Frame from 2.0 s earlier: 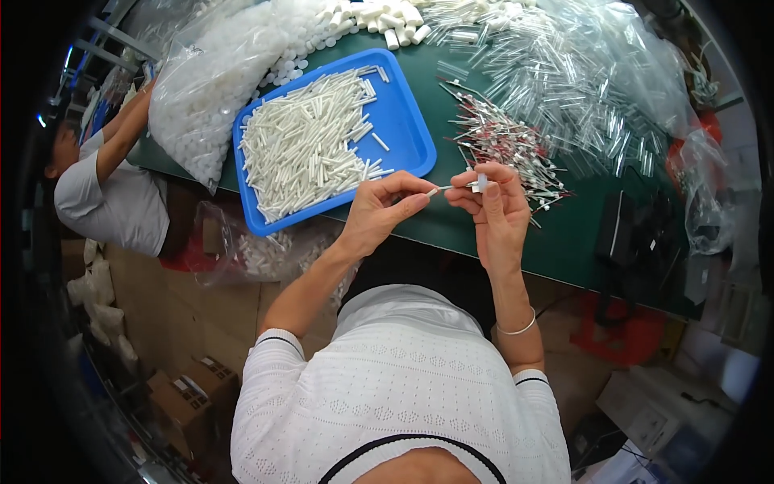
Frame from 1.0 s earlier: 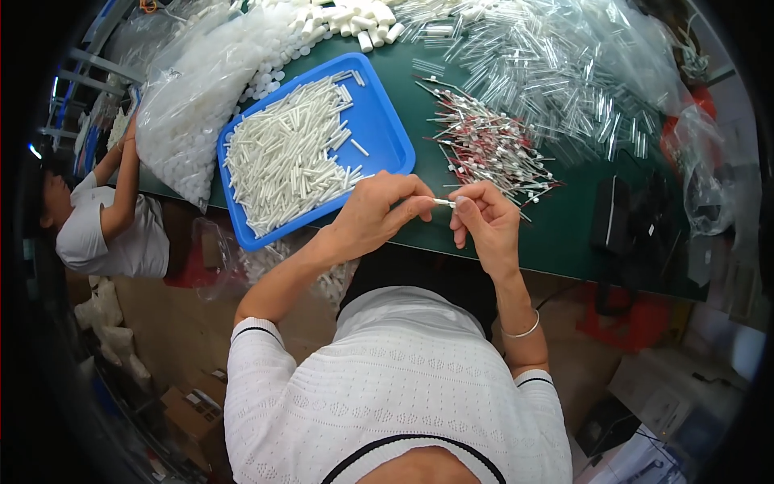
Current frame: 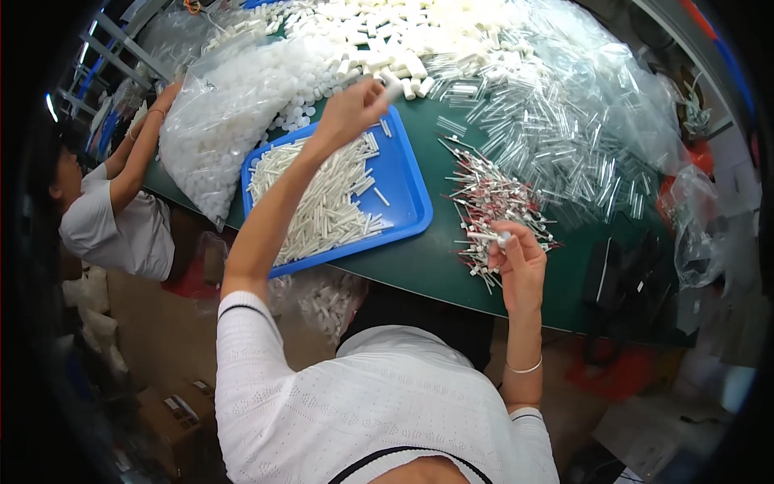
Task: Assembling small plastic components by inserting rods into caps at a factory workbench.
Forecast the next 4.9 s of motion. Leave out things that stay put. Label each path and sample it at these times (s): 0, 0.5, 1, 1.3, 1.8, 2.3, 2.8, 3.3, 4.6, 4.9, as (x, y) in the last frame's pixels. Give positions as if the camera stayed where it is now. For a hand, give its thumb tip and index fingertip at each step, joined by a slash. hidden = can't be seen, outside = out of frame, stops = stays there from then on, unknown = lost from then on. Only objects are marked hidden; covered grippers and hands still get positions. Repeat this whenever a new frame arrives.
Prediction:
red-wired pin with translucent cap: (504, 240) (458, 245) (455, 256) (450, 253) (476, 251) (464, 270) (440, 288) (434, 296) hidden hidden
thin white sleeve: (484, 236) (437, 241) (432, 257) hidden hidden hidden hidden hidden hidden hidden
white foam cylinder: (391, 91) (430, 250) (428, 254) (429, 252) (457, 240) (450, 265) (427, 289) (413, 294) hidden hidden
clear tube: (451, 126) (451, 126) (451, 126) (451, 126) (441, 187) (426, 262) (425, 291) (414, 295) hidden hidden
left hand: (390, 107)/(385, 106) (411, 257)/(419, 242) (411, 263)/(417, 248) (414, 259)/(420, 242) (445, 126)/(453, 118) (429, 270)/(442, 254) (424, 291)/(428, 292) (423, 304)/(419, 291) (369, 306)/(367, 296) (478, 266)/(488, 250)
right hand: (506, 235)/(496, 227) (472, 241)/(453, 235) (466, 252)/(449, 245) (444, 259)/(444, 245) (466, 247)/(470, 232) (460, 273)/(461, 257) (443, 296)/(443, 286) (437, 301)/(435, 285) (497, 258)/(501, 255) (506, 262)/(509, 260)

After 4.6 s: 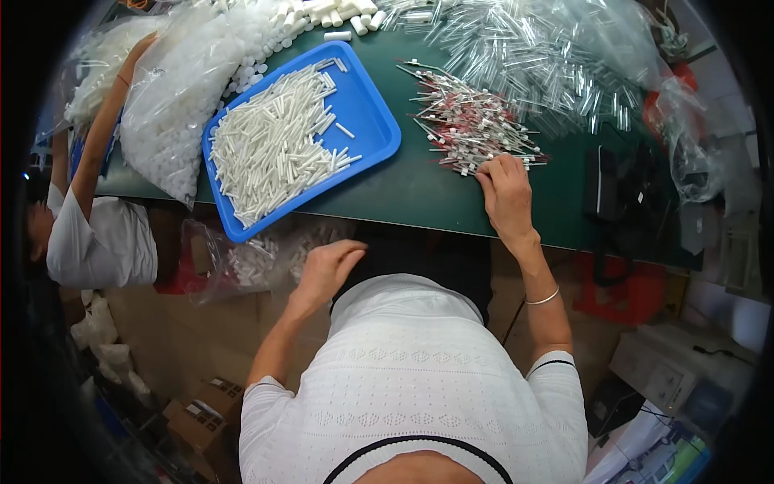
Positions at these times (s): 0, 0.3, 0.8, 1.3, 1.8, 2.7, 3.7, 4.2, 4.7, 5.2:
red-wired pin with white plug: hidden hidden (459, 202) (473, 163) (468, 179) (451, 172) (445, 175) (445, 170) (440, 164) (441, 163)
left hand: (353, 253)/(349, 243) (460, 187)/(468, 166) (413, 175)/(412, 167) (353, 134)/(350, 129) (331, 41)/(333, 38) (266, 8)/(255, 6) outside (290, 20)/(280, 23) (303, 43)/(304, 29) (314, 40)/(318, 32)
right hand: (480, 178)/(484, 174) (491, 180)/(493, 177) (461, 206)/(464, 200) (475, 166)/(470, 166) (466, 181)/(459, 181) (450, 176)/(443, 177) (445, 178)/(440, 179) (446, 174)/(439, 175) (441, 168)/(435, 167) (440, 166)/(434, 166)

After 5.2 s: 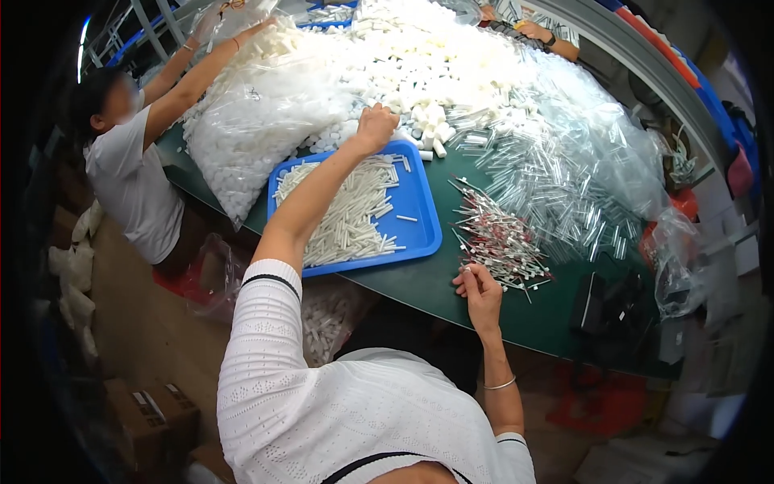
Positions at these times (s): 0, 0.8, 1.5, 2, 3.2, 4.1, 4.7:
red-wired pin with white plug: (466, 269) (442, 276) (440, 293) (434, 293) (461, 269) (441, 286) (478, 274)
translucent round cap: hidden (424, 268) (421, 274) (427, 289) (470, 270) (443, 286) (481, 274)
thin white sleeve: hidden hidden hidden hidden (433, 272) (432, 287) (463, 274)
white foam cylinder: (424, 155) (424, 155) (424, 155) (424, 155) (424, 155) (424, 155) (441, 152)
left hand: (388, 130)/(394, 124) (419, 274)/(431, 268) (412, 273)/(423, 260) (423, 296)/(429, 280) (426, 277)/(432, 271) (428, 292)/(432, 284) (432, 156)/(434, 152)
right hand: (465, 271)/(460, 270) (442, 282)/(433, 281) (442, 298)/(447, 300) (432, 293)/(434, 292) (472, 277)/(471, 257) (441, 288)/(438, 286) (483, 277)/(479, 265)

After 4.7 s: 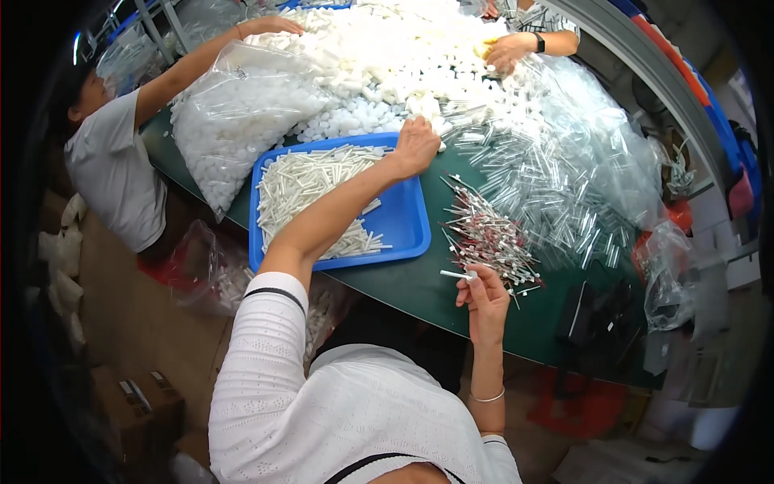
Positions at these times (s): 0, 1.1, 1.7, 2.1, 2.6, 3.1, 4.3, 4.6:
translucent round cap: (472, 276) (441, 284) (450, 294) (455, 299) (463, 308) (432, 306) (429, 288) (428, 295)
white foam cylinder: (438, 145) (428, 276) (455, 289) (497, 272) (449, 303) (431, 305) (421, 304) (424, 314)
clear tube: hidden hidden hidden (460, 262) (435, 297) (426, 305) (417, 303) (420, 312)
left hand: (429, 148)/(431, 144) (416, 282)/(421, 266) (476, 160)/(468, 153) (452, 254)/(467, 244) (428, 302)/(438, 292) (425, 303)/(419, 304) (413, 282)/(422, 315) (415, 290)/(427, 321)
right hand: (474, 280)/(471, 267) (433, 291)/(439, 276) (455, 297)/(461, 283) (490, 280)/(494, 265) (449, 311)/(458, 292) (437, 310)/(433, 300) (421, 326)/(442, 286) (415, 329)/(440, 296)

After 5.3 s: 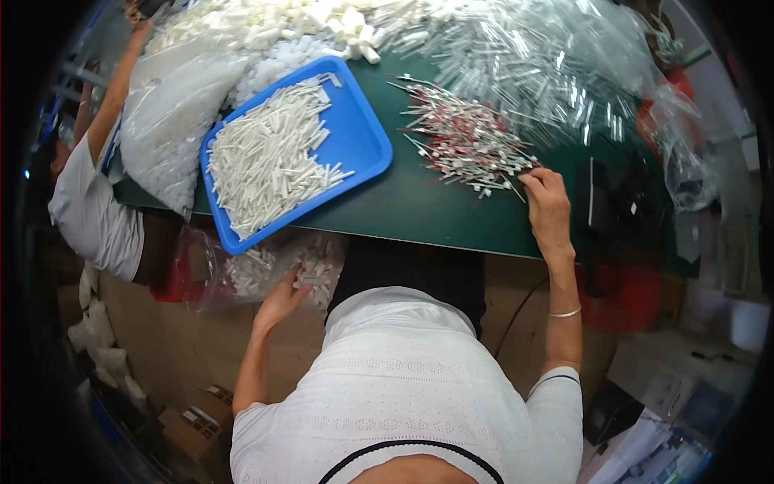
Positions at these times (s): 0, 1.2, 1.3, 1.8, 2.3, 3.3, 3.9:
red-wired pin with white plug: (528, 171) (414, 207) (408, 218) (417, 223) (411, 225) (401, 223) (402, 227)
translucent round cap: hidden (392, 202) (391, 210) (384, 199) (382, 206) (392, 220) (396, 225)
left hand: (308, 283)/(303, 267) (389, 202)/(399, 193) (391, 207)/(402, 200) (376, 191)/(392, 187) (369, 205)/(385, 191) (383, 220)/(393, 200) (394, 233)/(396, 215)
right hand: (529, 189)/(525, 178) (420, 209)/(401, 210) (412, 220)/(397, 228) (420, 230)/(424, 228) (416, 231)/(421, 232) (407, 231)/(413, 233) (403, 229)/(395, 223)

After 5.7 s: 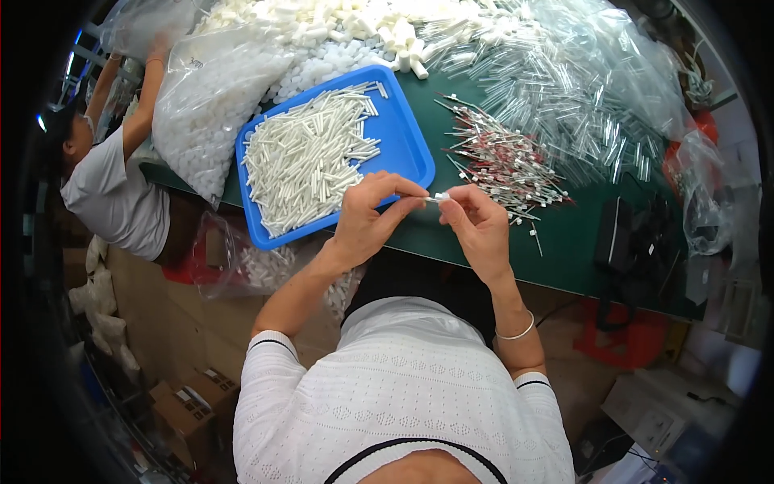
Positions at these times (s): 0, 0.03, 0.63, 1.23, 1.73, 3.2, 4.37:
red-wired pin with white plug: (438, 198) (437, 200) (497, 199) (479, 205) (471, 215) hidden hidden
translucent round cap: (444, 198) (442, 200) (500, 198) (485, 205) (475, 215) hidden hidden
thin white sleeve: (427, 200) (428, 202) (489, 206) (458, 200) (456, 210) hidden hidden
white foam cylinder: hidden hidden hidden (459, 214) (447, 219) (461, 222) (451, 239)
left hand: (418, 202)/(420, 194) (418, 204)/(420, 196) (417, 74)/(417, 74) (459, 223)/(466, 208) (433, 223)/(438, 209) (459, 65)/(452, 54) (439, 251)/(452, 237)
right hand: (441, 207)/(442, 198) (440, 207)/(442, 202) (488, 209)/(495, 188) (489, 210)/(481, 192) (483, 217)/(470, 206) (469, 228)/(473, 212) (465, 251)/(465, 236)

